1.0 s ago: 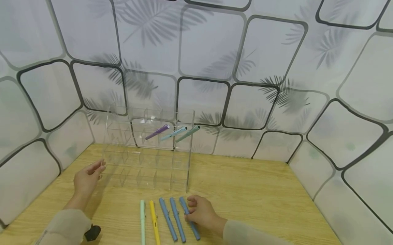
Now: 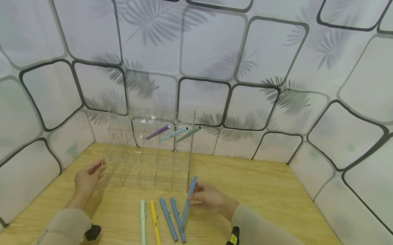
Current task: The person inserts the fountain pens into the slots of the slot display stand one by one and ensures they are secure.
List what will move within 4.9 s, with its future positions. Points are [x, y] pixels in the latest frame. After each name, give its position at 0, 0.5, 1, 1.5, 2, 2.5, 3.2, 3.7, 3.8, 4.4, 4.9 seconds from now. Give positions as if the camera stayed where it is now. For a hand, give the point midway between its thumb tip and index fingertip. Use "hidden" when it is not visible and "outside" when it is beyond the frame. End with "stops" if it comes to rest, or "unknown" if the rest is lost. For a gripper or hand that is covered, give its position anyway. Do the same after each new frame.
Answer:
blue fountain pen: [189, 201] [186, 177] [180, 160] [168, 150] [161, 149] [160, 154] [155, 154] stops
right hand: [187, 193] [190, 175] [185, 158] [173, 149] [165, 148] [164, 151] [162, 150] [162, 149] [162, 149] [168, 148] [176, 163]

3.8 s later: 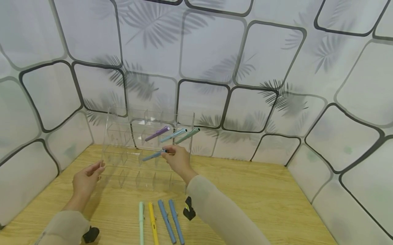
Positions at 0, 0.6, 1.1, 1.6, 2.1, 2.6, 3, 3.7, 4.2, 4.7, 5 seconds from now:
blue fountain pen: [176, 222] [176, 222] [176, 222] [176, 222] [176, 222] [176, 222] [180, 220] [179, 206] [177, 183] [184, 162] [185, 154]
right hand: [162, 151] [167, 149] [175, 165] [178, 189] [174, 205] [173, 209] [174, 209] [175, 193] [182, 173] [191, 158] [192, 153]

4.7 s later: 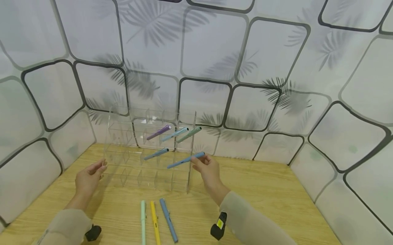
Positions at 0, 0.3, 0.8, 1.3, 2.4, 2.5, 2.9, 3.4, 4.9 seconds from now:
blue fountain pen: [186, 161] [187, 153] [177, 152] [173, 154] stops
right hand: [193, 157] [194, 152] [182, 151] [178, 152] [178, 152] [178, 152] [179, 152] [179, 152] [184, 179]

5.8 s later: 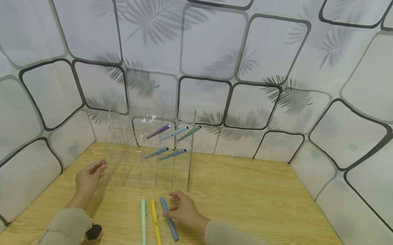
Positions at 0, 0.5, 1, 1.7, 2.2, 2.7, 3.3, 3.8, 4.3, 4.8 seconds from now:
blue fountain pen: [170, 218] [170, 218] [171, 217] [181, 193] [195, 168] [204, 154] [196, 153] [190, 154] stops
right hand: [166, 204] [166, 207] [167, 203] [185, 180] [202, 162] [211, 152] [201, 150] [194, 151] [192, 151] [191, 150]

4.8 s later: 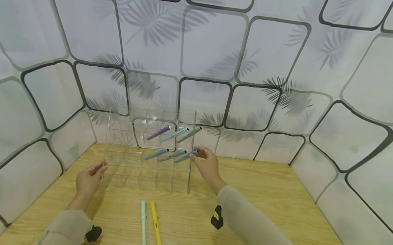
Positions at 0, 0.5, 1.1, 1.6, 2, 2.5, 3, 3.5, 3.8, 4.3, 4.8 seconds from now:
yellow fountain pen: [156, 223] [156, 223] [156, 223] [156, 223] [156, 223] [156, 223] [156, 223] [156, 224] [160, 222] [158, 217] [159, 202]
right hand: [192, 151] [192, 152] [192, 153] [198, 159] [194, 180] [170, 199] [156, 208] [154, 209] [156, 209] [156, 202] [162, 188]

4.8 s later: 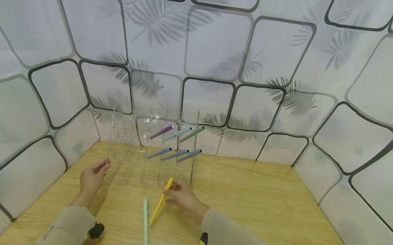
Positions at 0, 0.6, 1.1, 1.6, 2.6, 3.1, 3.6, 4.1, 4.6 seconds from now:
yellow fountain pen: [161, 201] [169, 177] [176, 171] [174, 174] stops
right hand: [164, 187] [177, 172] [183, 168] [178, 172] [176, 173] [179, 172] stops

